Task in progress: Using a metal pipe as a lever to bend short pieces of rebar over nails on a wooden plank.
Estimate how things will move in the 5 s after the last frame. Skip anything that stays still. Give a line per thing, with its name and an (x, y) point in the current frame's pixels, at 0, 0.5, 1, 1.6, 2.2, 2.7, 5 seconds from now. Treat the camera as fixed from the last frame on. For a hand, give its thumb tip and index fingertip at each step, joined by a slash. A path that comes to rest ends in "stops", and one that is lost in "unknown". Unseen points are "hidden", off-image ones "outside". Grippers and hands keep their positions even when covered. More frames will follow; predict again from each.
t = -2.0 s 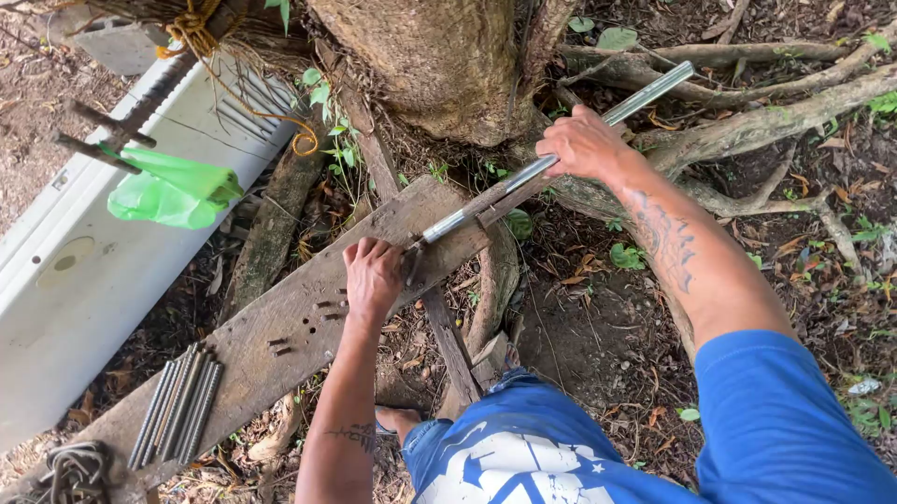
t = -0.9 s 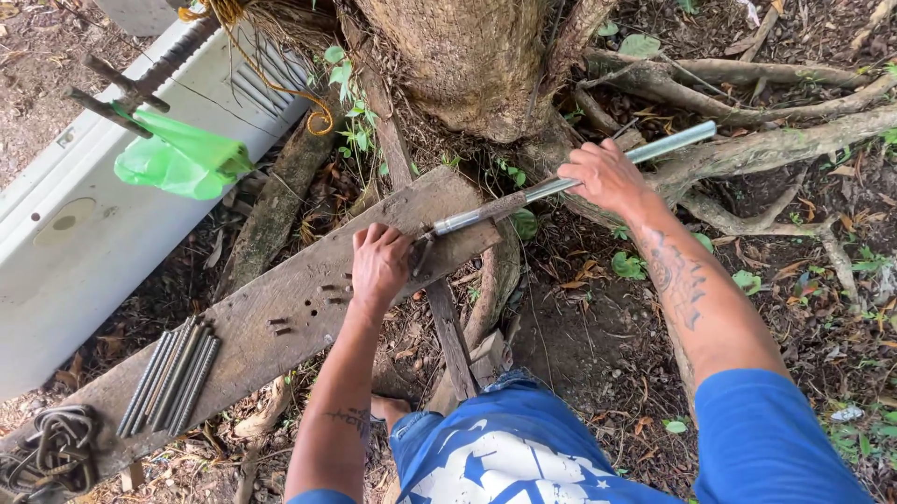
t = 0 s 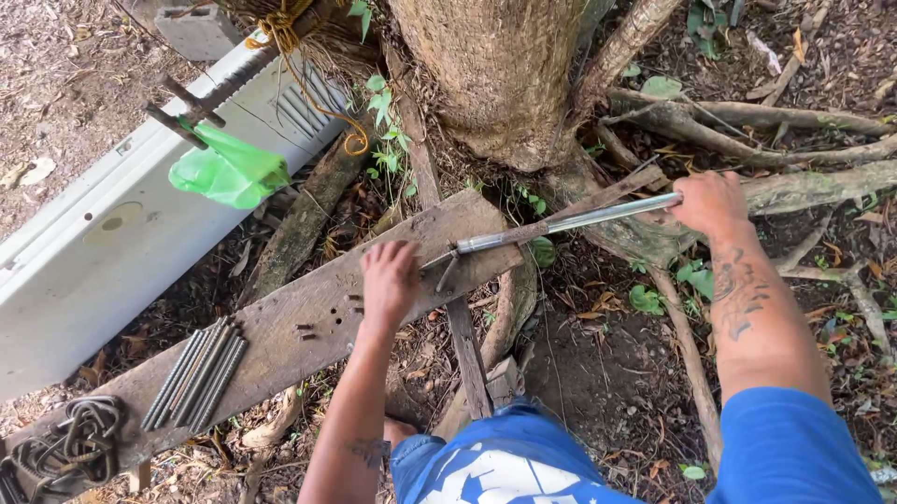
long shiny metal pipe: (582, 220) (591, 222) (604, 217) (605, 217) (618, 218) (609, 198) (570, 279)
left hand: (423, 263)/(423, 251) (347, 298)/(334, 286) (324, 321)/(304, 300) (312, 315)/(306, 309) (309, 317)/(296, 316) (312, 317)/(304, 307) unknown
right hand: (670, 209)/(679, 204) (676, 205)/(690, 203) (685, 201)/(701, 198) (683, 198)/(704, 204) (682, 209)/(699, 200) (665, 189)/(690, 165) (645, 338)/(656, 341)

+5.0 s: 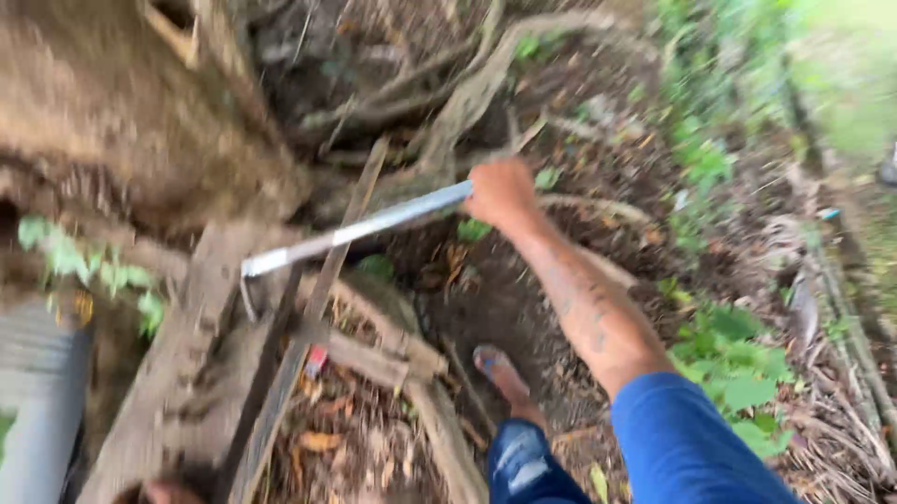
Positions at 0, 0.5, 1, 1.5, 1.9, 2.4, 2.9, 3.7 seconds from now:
long shiny metal pipe: (371, 224) (357, 223) (387, 214) (357, 212) (348, 212) (330, 223) (311, 208) (349, 346)
short hooked rebar piece: (244, 284) hidden hidden hidden hidden hidden hidden (208, 312)
right hand: (471, 204)/(480, 197) (460, 206)/(465, 205) (432, 222)/(432, 213) (420, 175)/(419, 169) (423, 148)/(426, 158) (363, 215)/(385, 216) (357, 229)/(369, 217) (382, 387)/(393, 382)

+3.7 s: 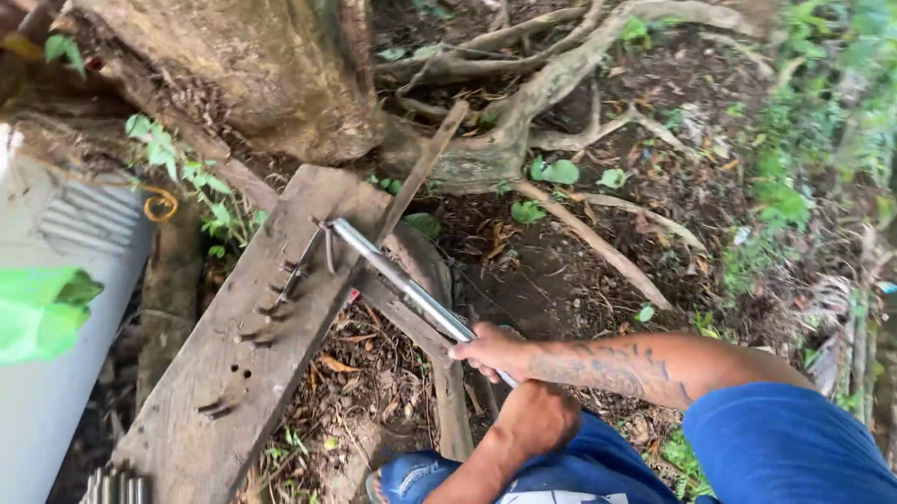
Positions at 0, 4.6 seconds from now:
long shiny metal pipe: (428, 304) (329, 334)
short hooked rebar piece: (321, 232) (213, 260)
left hand: (566, 421)/(557, 415) (432, 402)/(415, 404)
right hand: (451, 352)/(460, 350) (360, 371)/(372, 372)

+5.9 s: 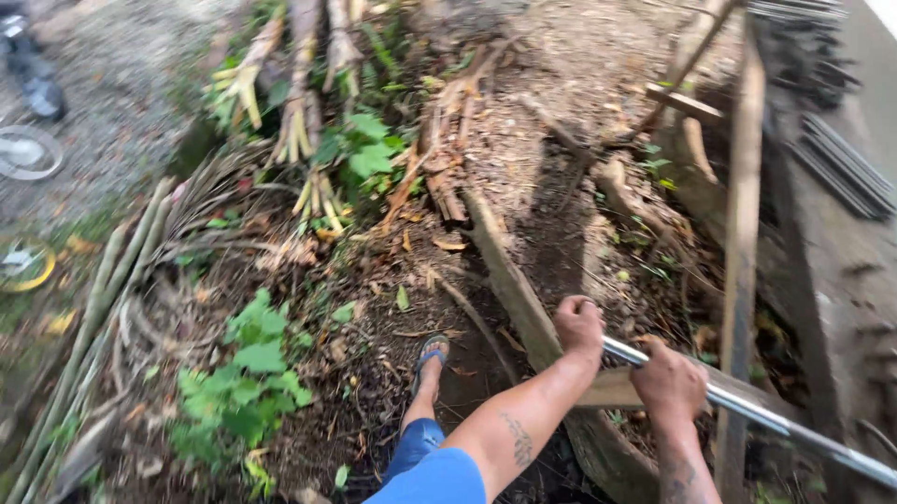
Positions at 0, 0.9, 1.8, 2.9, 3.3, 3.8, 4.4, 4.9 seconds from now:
long shiny metal pipe: (743, 409) (721, 390) (727, 374) (655, 287) (661, 306) (739, 373) (699, 309) (744, 301)
left hand: (588, 303)/(592, 302) (610, 303)/(616, 309) (625, 294)/(628, 298) (622, 221)/(626, 229) (625, 236)/(628, 242) (621, 244)/(619, 251) (576, 216)/(576, 216) unknown
right hand: (645, 360)/(645, 351) (660, 352)/(663, 356) (670, 345)/(669, 344) (648, 305)/(658, 292) (652, 318)/(665, 307) (656, 309)/(658, 306) (647, 263)/(652, 272) (665, 241)/(673, 248)

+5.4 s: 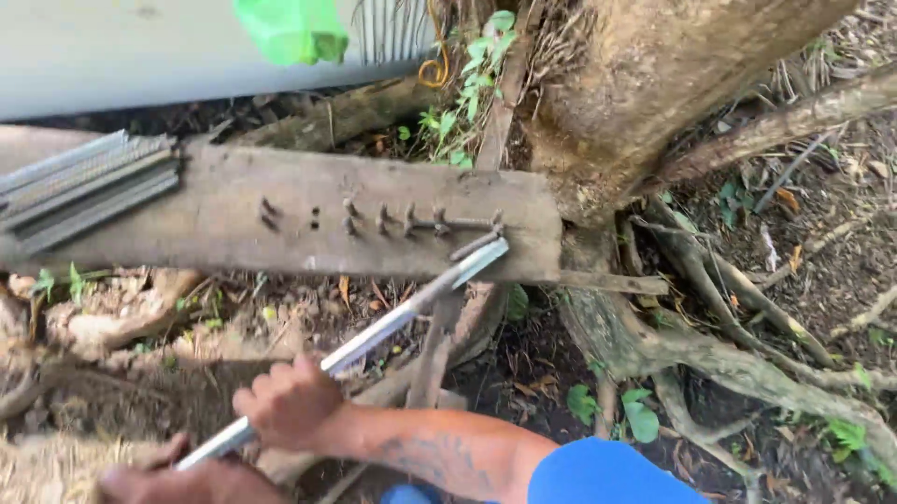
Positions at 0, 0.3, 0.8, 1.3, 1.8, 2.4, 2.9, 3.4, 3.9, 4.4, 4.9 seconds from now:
long shiny metal pipe: (343, 354) (379, 357) (429, 414) (417, 397) (428, 407) (428, 405) (435, 399) (428, 400) (434, 393) (436, 389) (425, 373)
right hand: (253, 420)/(271, 422) (291, 425)/(300, 432) outside outside outside (525, 233)/(523, 228) (506, 230)/(506, 224) stops

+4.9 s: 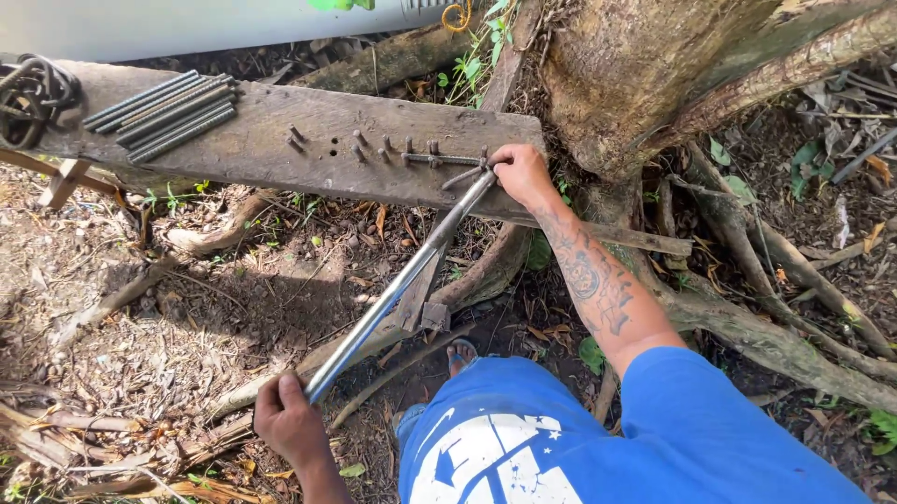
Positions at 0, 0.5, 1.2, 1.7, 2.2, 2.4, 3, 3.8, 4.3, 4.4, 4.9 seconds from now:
long shiny metal pipe: (399, 287) (369, 268) (339, 267) (365, 243) (347, 260) (366, 263) (398, 355) (392, 344) stops
short hooked rebar piece: (471, 162) (472, 166) (442, 144) (458, 149) (449, 149) (458, 158) (467, 157) (508, 146) (488, 144) (476, 151) (476, 155)
left hand: (285, 378)/(297, 379) (222, 332)/(232, 332) (187, 329)/(192, 322) unknown
right hand: (497, 170)/(489, 164) (499, 172)/(489, 164) (343, 259)/(343, 257) (340, 258)/(343, 253) (327, 250)/(331, 248) (339, 260)/(338, 258) (488, 154)/(488, 149) (562, 141)/(567, 144) (498, 132)/(504, 144) (475, 148)/(481, 161) (428, 156)/(431, 164)

